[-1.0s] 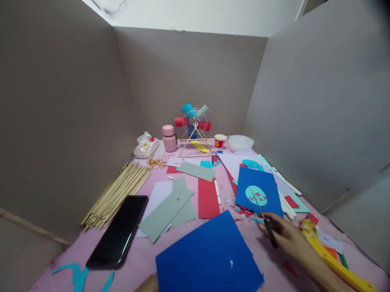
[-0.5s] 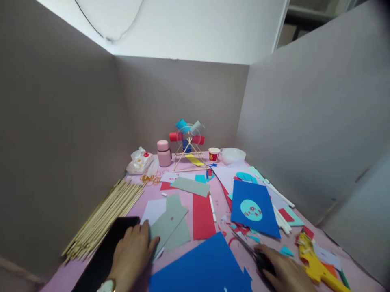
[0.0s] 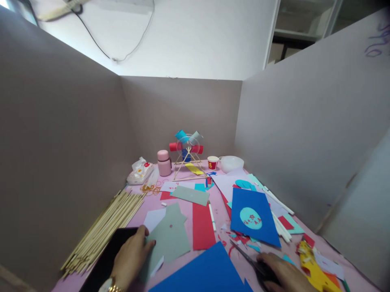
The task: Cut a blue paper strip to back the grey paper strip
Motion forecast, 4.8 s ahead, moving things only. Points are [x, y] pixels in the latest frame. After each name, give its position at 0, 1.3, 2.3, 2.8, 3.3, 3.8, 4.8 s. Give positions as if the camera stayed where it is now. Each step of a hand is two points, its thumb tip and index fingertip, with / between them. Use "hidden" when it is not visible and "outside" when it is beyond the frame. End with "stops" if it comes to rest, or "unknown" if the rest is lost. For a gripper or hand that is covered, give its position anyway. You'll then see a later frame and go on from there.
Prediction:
black-handled scissors: [257, 267] [267, 273] stops
grey paper strip with a pink spot: [163, 239] outside [196, 252] [185, 251] [195, 259] [194, 256] [195, 259]
blue paper sheet with a small nick: [201, 274] outside [217, 238] [203, 232] [206, 233] [205, 231] [205, 230]
left hand: [153, 238]/[150, 238] [186, 274]/[181, 279] [186, 265]/[187, 259] [183, 267]/[185, 258] [182, 247]/[183, 237] [179, 241]/[178, 231] [177, 246]/[180, 237]
right hand: [273, 283]/[258, 257] [233, 282]/[231, 254] [224, 274]/[225, 274] [229, 268]/[222, 262] [213, 277]/outside unknown

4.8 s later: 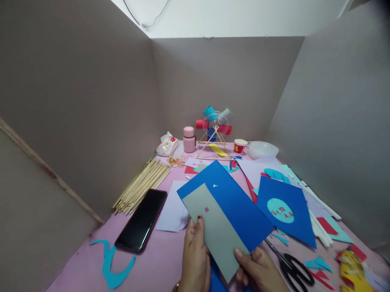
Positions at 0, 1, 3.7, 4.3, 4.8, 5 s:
grey paper strip with a pink spot: [216, 230] [217, 225] [209, 226] [220, 223] [217, 219] [212, 221]
blue paper sheet with a small nick: [229, 208] [227, 203] [219, 199] [229, 199] [228, 197] [225, 199]
left hand: [202, 215]/[203, 208] [216, 221]/[212, 212] [194, 209]/[194, 205] [218, 221]/[220, 213] [221, 222]/[221, 215] [219, 219]/[218, 213]
right hand: [232, 249]/[238, 278] [236, 242]/[241, 265] unknown

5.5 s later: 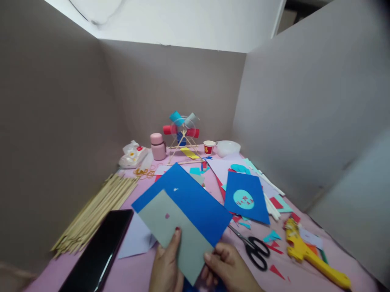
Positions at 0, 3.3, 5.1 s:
black-handled scissors: [250, 246] hidden [218, 263]
grey paper strip with a pink spot: [177, 233] [168, 227] [176, 234]
left hand: [185, 228]/[179, 219] [173, 218]/[174, 210] [179, 224]/[179, 215]

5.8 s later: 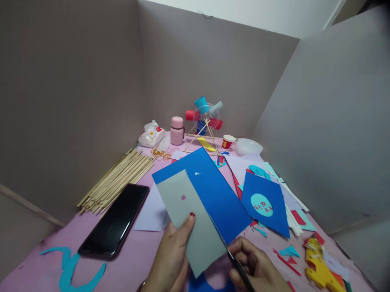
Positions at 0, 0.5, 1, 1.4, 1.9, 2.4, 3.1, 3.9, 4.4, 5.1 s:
black-handled scissors: [233, 260] [231, 257] [232, 258] [228, 252] [234, 256] [233, 255] [232, 247] [232, 243] [232, 241] [231, 239]
grey paper strip with a pink spot: [191, 221] [192, 221] [192, 221] [191, 221] [199, 229] [199, 229] [203, 231] [206, 232] stops
blue paper sheet with a small nick: [208, 198] [209, 198] [208, 198] [207, 198] [214, 201] [214, 202] [219, 202] [222, 203] stops
right hand: [228, 272]/[229, 260] [231, 278]/[229, 262] [228, 276]/[226, 259] [231, 273]/[226, 259] [230, 260]/[223, 254] [230, 258]/[225, 256] [230, 251]/[226, 252] [226, 243]/[225, 246] [226, 244]/[223, 244] [225, 240]/[223, 238]

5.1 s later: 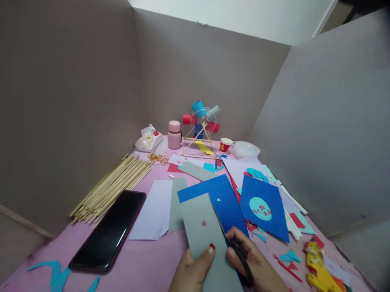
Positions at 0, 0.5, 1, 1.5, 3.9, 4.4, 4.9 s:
black-handled scissors: [233, 247] [232, 244] [234, 241] [233, 239] [235, 237] [239, 229] [245, 224]
grey paper strip with a pink spot: [208, 240] [210, 242] [214, 245] [214, 246] [215, 245] hidden hidden
blue paper sheet with a small nick: [224, 208] [226, 209] [228, 209] [228, 208] [229, 206] [235, 221] [241, 240]
left hand: [215, 245]/[217, 236] [217, 246]/[220, 237] [221, 250]/[226, 241] [223, 251]/[227, 241] [222, 252]/[225, 244] unknown
right hand: [227, 248]/[224, 246] [228, 247]/[224, 243] [228, 242]/[226, 241] [228, 240]/[226, 238] [235, 242]/[230, 242] [236, 229]/[233, 228] [240, 226]/[238, 224]

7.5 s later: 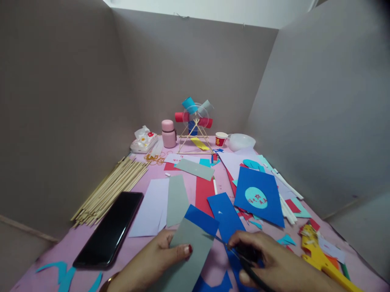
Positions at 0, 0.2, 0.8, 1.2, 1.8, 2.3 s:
left hand: [194, 248]/[198, 244] [194, 251]/[199, 247] [195, 251]/[203, 250] [195, 249]/[202, 253] [196, 252]/[201, 254] [195, 251]/[197, 257]

